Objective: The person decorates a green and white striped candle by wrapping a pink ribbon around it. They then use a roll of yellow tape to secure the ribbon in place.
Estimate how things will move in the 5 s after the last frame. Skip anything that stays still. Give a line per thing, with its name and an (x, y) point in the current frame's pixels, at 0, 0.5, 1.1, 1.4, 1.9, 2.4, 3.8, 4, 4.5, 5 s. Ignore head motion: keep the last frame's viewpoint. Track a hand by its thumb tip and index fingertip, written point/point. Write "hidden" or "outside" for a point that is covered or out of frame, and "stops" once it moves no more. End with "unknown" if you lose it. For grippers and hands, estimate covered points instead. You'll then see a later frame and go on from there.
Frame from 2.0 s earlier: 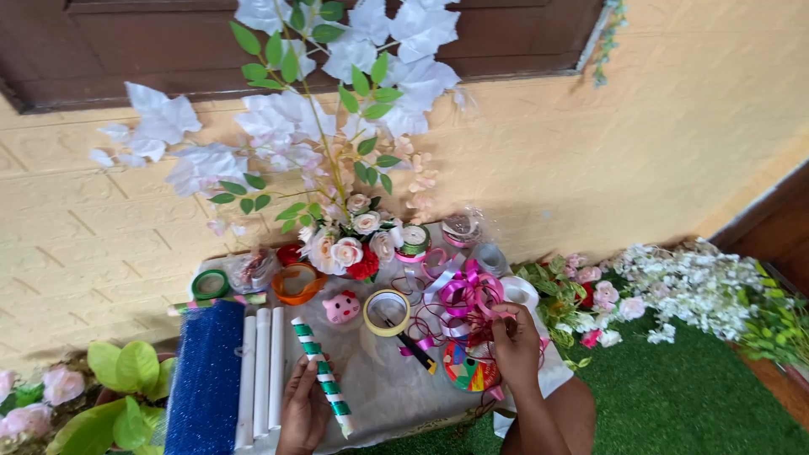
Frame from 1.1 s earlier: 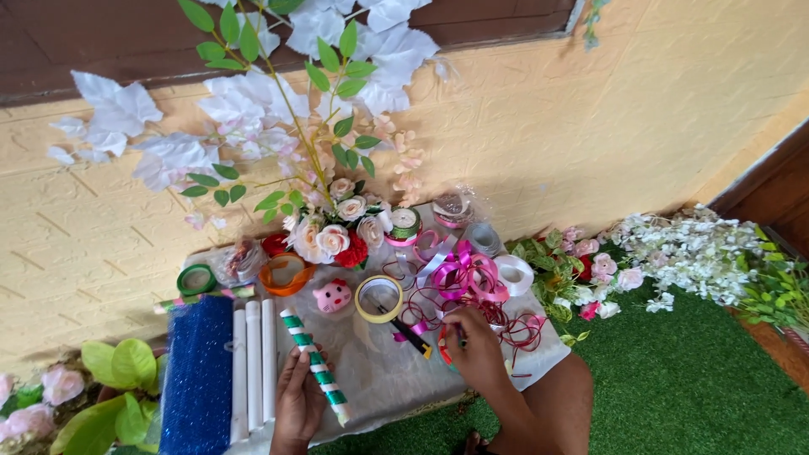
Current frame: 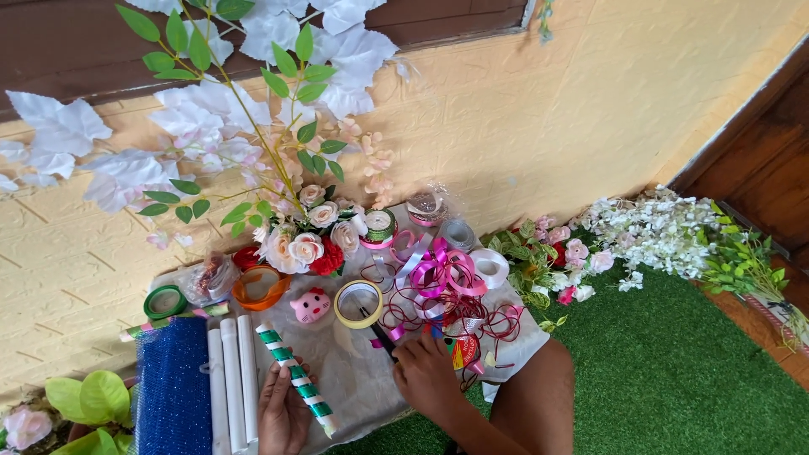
tangle of pink ribbons and red cord: (447, 281) (447, 280) (449, 278) (453, 278) (454, 277) (428, 289) stops
right hand: (394, 365)/(396, 355) (441, 320)/(434, 314) (420, 318)/(419, 309) (403, 308)/(406, 299) (394, 299)/(388, 283) (400, 244)/(408, 230) (413, 242)/(408, 235) (417, 251)/(412, 249) (417, 247)/(413, 240) (417, 256)/(406, 250)

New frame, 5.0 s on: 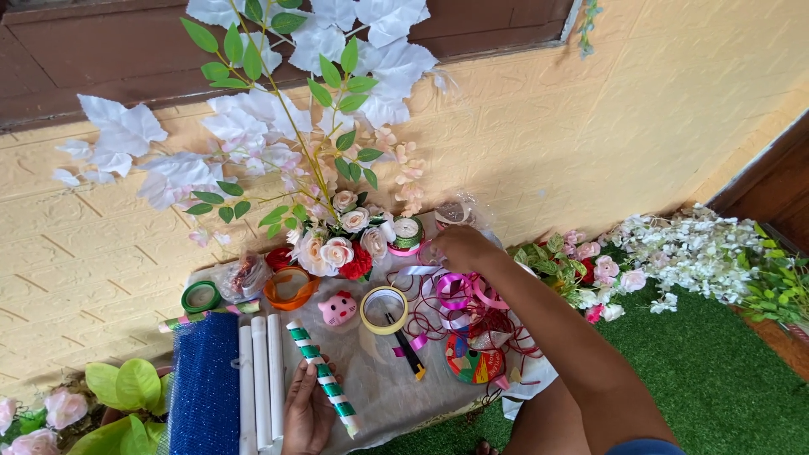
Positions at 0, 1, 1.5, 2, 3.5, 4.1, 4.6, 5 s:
light pink ribbon roll: (431, 254) (424, 254) (421, 254) (422, 250) (368, 331) (356, 374) (345, 366) (348, 362)
left hand: (312, 368)/(316, 349) (313, 368)/(315, 356) (313, 369)/(315, 357) (312, 369)/(314, 358) (311, 370)/(318, 354) (316, 371)/(326, 355) (349, 377)/(335, 365) (340, 376)/(331, 362)
right hand: (446, 264)/(435, 257) (413, 255)/(421, 236) (401, 266)/(423, 236) (416, 261)/(419, 255) (363, 356)/(354, 315) (357, 395)/(339, 352) (348, 382)/(332, 343) (349, 394)/(339, 337)

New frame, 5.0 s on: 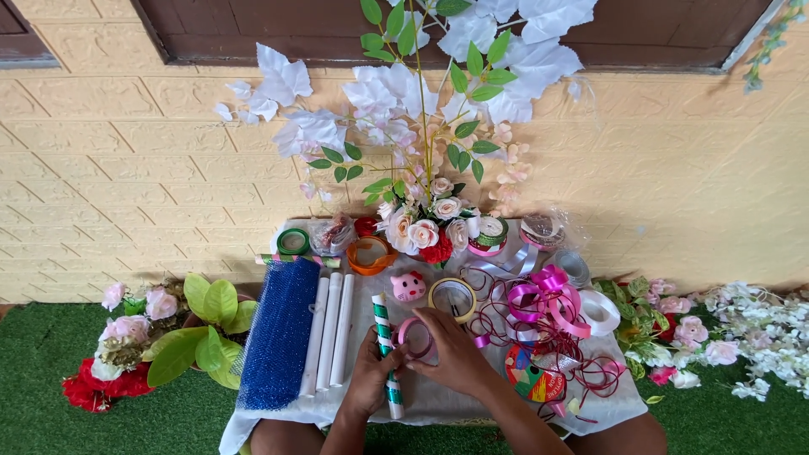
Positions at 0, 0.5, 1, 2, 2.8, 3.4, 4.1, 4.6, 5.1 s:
light pink ribbon roll: (415, 336) (407, 333) (412, 337) (424, 334) (446, 318) (443, 325) (426, 348) (423, 358) (423, 358)
left hand: (406, 347)/(399, 332) (391, 342)/(383, 333) (397, 345)/(389, 332) (393, 340)/(388, 329) (388, 339)/(382, 327) (386, 336)/(378, 327) (389, 338)/(381, 327) (395, 343)/(390, 328) (383, 334)/(394, 330)
right hand: (410, 366)/(413, 311) (419, 342)/(427, 321) (410, 346)/(415, 328) (422, 344)/(430, 326) (441, 331)/(450, 317) (439, 339)/(453, 315) (426, 355)/(431, 334) (391, 322)/(392, 323) (399, 329)/(397, 329)

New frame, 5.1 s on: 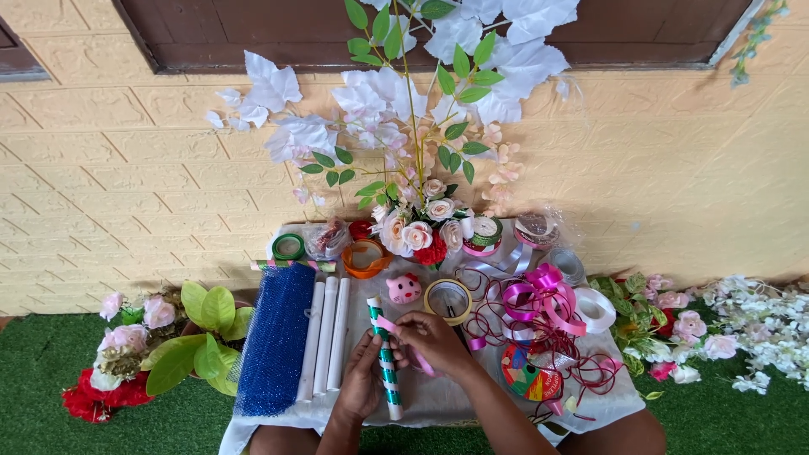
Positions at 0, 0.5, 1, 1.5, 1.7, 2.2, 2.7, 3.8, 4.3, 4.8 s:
left hand: (380, 337)/(390, 333) (383, 339)/(393, 335) (370, 330)/(394, 341) (369, 330)/(391, 342) (371, 330)/(393, 345) (369, 330)/(391, 348) (369, 331)/(392, 350) (370, 331)/(392, 349) (371, 330)/(393, 352) (367, 331)/(389, 343)
right hand: (395, 331)/(393, 332) (389, 326)/(392, 332) (377, 335)/(386, 342) (379, 339)/(386, 346) (380, 341)/(387, 348) (382, 340)/(390, 338) (386, 341)/(393, 341) (384, 341)/(393, 339) (385, 342)/(393, 340) (419, 317)/(423, 314)

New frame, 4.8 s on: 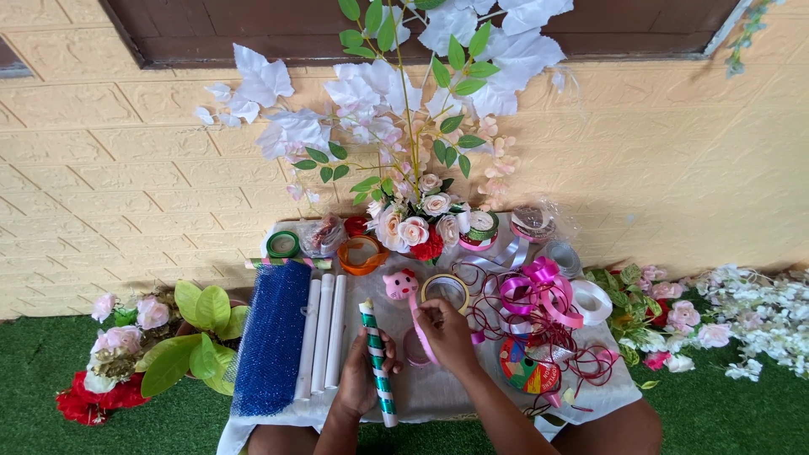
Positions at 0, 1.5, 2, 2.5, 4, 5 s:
green and white striped candle: (378, 363) (376, 354) (367, 356) (370, 355) (403, 366) (404, 345)
left hand: (364, 328)/(386, 340) (375, 322)/(378, 322) (364, 324)/(377, 312) (370, 324)/(377, 313) (418, 338)/(412, 318) (418, 350)/(396, 309)
right hand: (416, 313)/(420, 310) (423, 357)/(426, 344) (417, 357)/(421, 342) (403, 337)/(402, 326) (416, 326)/(409, 317) (417, 323)/(417, 321)

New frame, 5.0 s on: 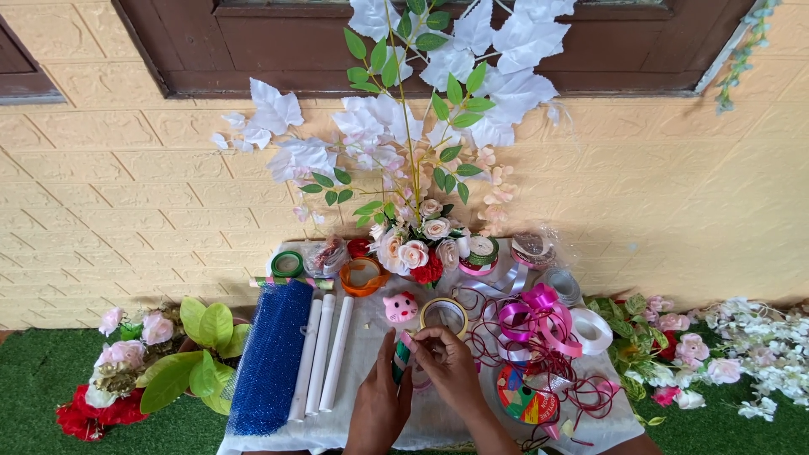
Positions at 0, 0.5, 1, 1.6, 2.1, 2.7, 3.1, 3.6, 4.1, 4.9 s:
green and white striped candle: (399, 367) (401, 366) (400, 369) (394, 391) (393, 393) (393, 394) (393, 394) (393, 395) stops
left hand: (413, 373)/(392, 331) (413, 371)/(404, 334) (412, 372)/(404, 334) (409, 369)/(399, 331) (407, 368)/(400, 330) (403, 368)/(397, 333) (402, 369)/(398, 334) (399, 373)/(398, 340) (395, 376)/(404, 346) (386, 376)/(402, 348)
right hand: (413, 345)/(413, 343) (411, 344)/(417, 342) (412, 345)/(416, 341) (413, 351)/(422, 349) (415, 352)/(422, 349) (413, 354)/(421, 351) (409, 355)/(419, 352) (409, 357)/(417, 354) (406, 360)/(420, 365) (405, 363)/(422, 360)

